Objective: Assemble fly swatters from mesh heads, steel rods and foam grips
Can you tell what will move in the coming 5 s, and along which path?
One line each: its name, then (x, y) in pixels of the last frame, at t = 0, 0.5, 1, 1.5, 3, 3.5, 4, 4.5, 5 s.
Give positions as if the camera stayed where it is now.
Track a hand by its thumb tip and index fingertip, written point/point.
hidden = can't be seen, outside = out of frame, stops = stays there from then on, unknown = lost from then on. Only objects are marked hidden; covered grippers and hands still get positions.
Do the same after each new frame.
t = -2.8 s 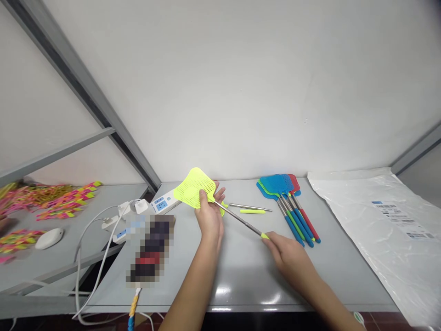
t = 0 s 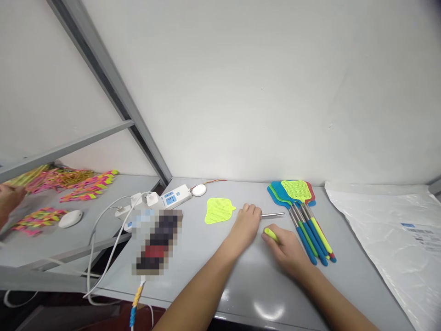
telescopic steel rod: (270, 215) (238, 204) (234, 202) (254, 204) (281, 207) (290, 196) (304, 200) (280, 210) (253, 212)
neon yellow foam grip: (271, 234) (260, 234) (259, 235) (266, 230) (261, 232) (273, 222) (282, 223) (267, 231) (260, 223)
left hand: (260, 218)/(262, 220) (234, 196)/(240, 200) (232, 197)/(239, 209) (255, 207)/(267, 211) (246, 206)/(258, 203) (269, 233)/(264, 242) (274, 237)/(267, 244) (232, 209)/(225, 197) (233, 220)/(233, 205)
right hand: (264, 235)/(267, 244) (254, 234)/(259, 243) (253, 235)/(260, 245) (260, 229)/(262, 239) (269, 203)/(275, 225) (284, 186)/(291, 208) (301, 182)/(299, 196) (272, 201)/(269, 216) (246, 218)/(250, 222)

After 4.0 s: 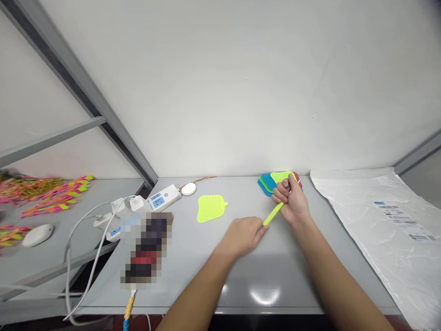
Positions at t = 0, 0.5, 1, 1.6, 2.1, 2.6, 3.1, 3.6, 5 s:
telescopic steel rod: (292, 189) (271, 202) (244, 207) (237, 214) (237, 215) (237, 215) (236, 217) (235, 217) (234, 211)
neon yellow foam grip: (273, 214) (260, 224) (252, 217) (253, 218) (254, 218) (255, 218) (253, 219) (251, 220) (250, 214)
left hand: (267, 228)/(260, 236) (224, 205)/(216, 194) (226, 216)/(225, 202) (220, 217)/(225, 206) (221, 220)/(225, 208) (221, 219)/(224, 204) (219, 207)/(218, 198) (220, 201)/(222, 196) (206, 191)/(201, 186)
right hand: (289, 173)/(287, 187) (263, 193)/(261, 208) (239, 213)/(243, 217) (246, 216)/(244, 218) (246, 216)/(243, 218) (248, 217)/(244, 219) (246, 218)/(243, 219) (245, 218)/(243, 221) (246, 213)/(242, 212)

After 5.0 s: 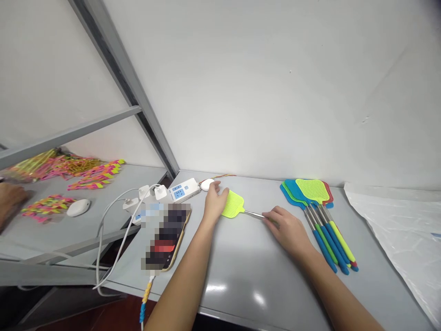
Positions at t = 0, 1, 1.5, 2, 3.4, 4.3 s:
neon yellow mesh head: (232, 204) (235, 204) (235, 201) (231, 211) (228, 185) (225, 182)
telescopic steel rod: (254, 214) (260, 213) (260, 210) (263, 214) (250, 216) (244, 211)
neon yellow foam grip: (272, 220) (277, 221) hidden hidden hidden (256, 229)
left hand: (227, 188)/(221, 182) (243, 214)/(249, 199) (249, 208)/(251, 207) (255, 216)/(245, 218) (233, 189)/(241, 186) (232, 187)/(241, 188)
right hand: (267, 218)/(262, 216) (271, 217)/(266, 217) (272, 217)/(268, 213) (278, 215)/(272, 216) (256, 224)/(253, 223) (254, 220)/(251, 234)

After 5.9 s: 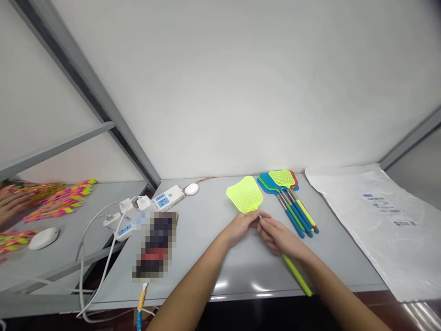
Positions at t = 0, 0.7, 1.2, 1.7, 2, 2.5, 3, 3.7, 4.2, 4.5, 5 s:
neon yellow mesh head: (245, 194) (230, 183) (217, 173) (216, 163) (202, 161) (185, 154) (183, 158) (165, 159) (138, 169) (106, 167) (92, 182)
telescopic steel rod: (265, 226) (251, 222) (249, 221) (248, 214) (242, 216) (236, 212) (238, 203) (236, 202) (227, 197) (215, 197) (205, 200)
neon yellow foam grip: (297, 275) (288, 291) (291, 288) (288, 284) (296, 292) (300, 288) hidden hidden hidden hidden (308, 217)
left hand: (259, 210)/(269, 217) (241, 196)/(247, 204) (237, 194)/(242, 204) (241, 197)/(246, 209) (232, 192)/(241, 202) (223, 189)/(229, 202) (245, 200)/(254, 213) (224, 189)/(235, 201) (231, 192)/(242, 201) (200, 186)/(210, 197) (189, 191)/(204, 198)
right hand: (261, 220)/(262, 232) (255, 230)/(261, 248) (256, 231)/(263, 246) (256, 227)/(262, 242) (257, 234)/(265, 253) (255, 231)/(265, 249) (264, 224)/(277, 239) (294, 237)/(302, 247) (294, 223)/(300, 228) (300, 223)/(306, 227) (304, 219)/(309, 220)

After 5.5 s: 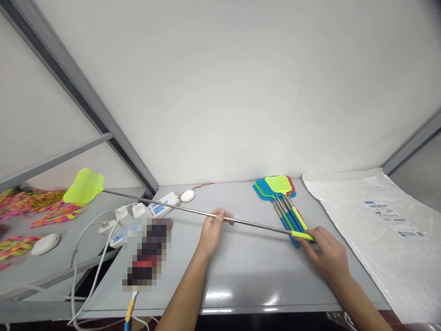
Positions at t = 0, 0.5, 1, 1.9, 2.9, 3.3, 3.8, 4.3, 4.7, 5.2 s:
neon yellow mesh head: (85, 187) (83, 190) (108, 184) (121, 184) (145, 192) (152, 193) (178, 198) (184, 201) (219, 202) (219, 204)
telescopic steel rod: (199, 212) (200, 215) (204, 214) (209, 213) (220, 220) (225, 219) (236, 224) (239, 225) (253, 227) (245, 228)
neon yellow foam grip: (305, 237) (302, 242) (289, 244) (294, 242) (290, 245) (294, 243) (286, 246) (288, 246) (277, 243) (263, 245)
left hand: (224, 211)/(231, 222) (240, 219)/(237, 237) (226, 212)/(227, 231) (223, 209)/(221, 227) (201, 206)/(207, 221) (213, 207)/(214, 224) (247, 221)/(245, 238) (182, 206)/(195, 200) (226, 210)/(231, 208) (228, 211)/(236, 213)
right hand: (301, 239)/(304, 235) (292, 243)/(296, 242) (283, 245)/(286, 245) (286, 242)/(292, 244) (282, 246)/(287, 248) (286, 244)/(291, 245) (277, 246)/(286, 251) (279, 247)/(284, 250) (271, 243)/(280, 253) (258, 243)/(259, 248)

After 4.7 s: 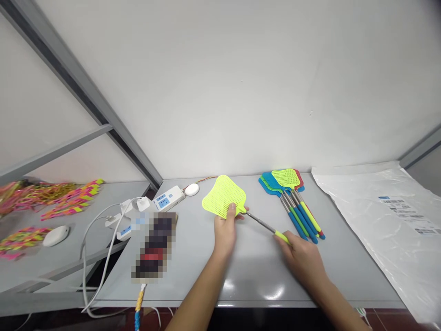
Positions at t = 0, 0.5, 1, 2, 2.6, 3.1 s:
neon yellow mesh head: (225, 197) (224, 199) (227, 197) (230, 197) (273, 173) (281, 177)
telescopic steel rod: (260, 222) (252, 223) (252, 223) (254, 224) (288, 192) (292, 195)
neon yellow foam grip: (285, 239) (271, 241) (267, 238) (273, 245) (298, 204) (302, 210)
left hand: (232, 205)/(237, 203) (234, 206)/(242, 208) (241, 211)/(250, 214) (245, 212)/(252, 215) (258, 231)/(262, 236) (257, 229)/(260, 236)
right hand: (279, 239)/(288, 249) (265, 239)/(266, 243) (267, 240)/(266, 249) (268, 243)/(263, 243) (296, 201)/(300, 208) (293, 204)/(304, 202)

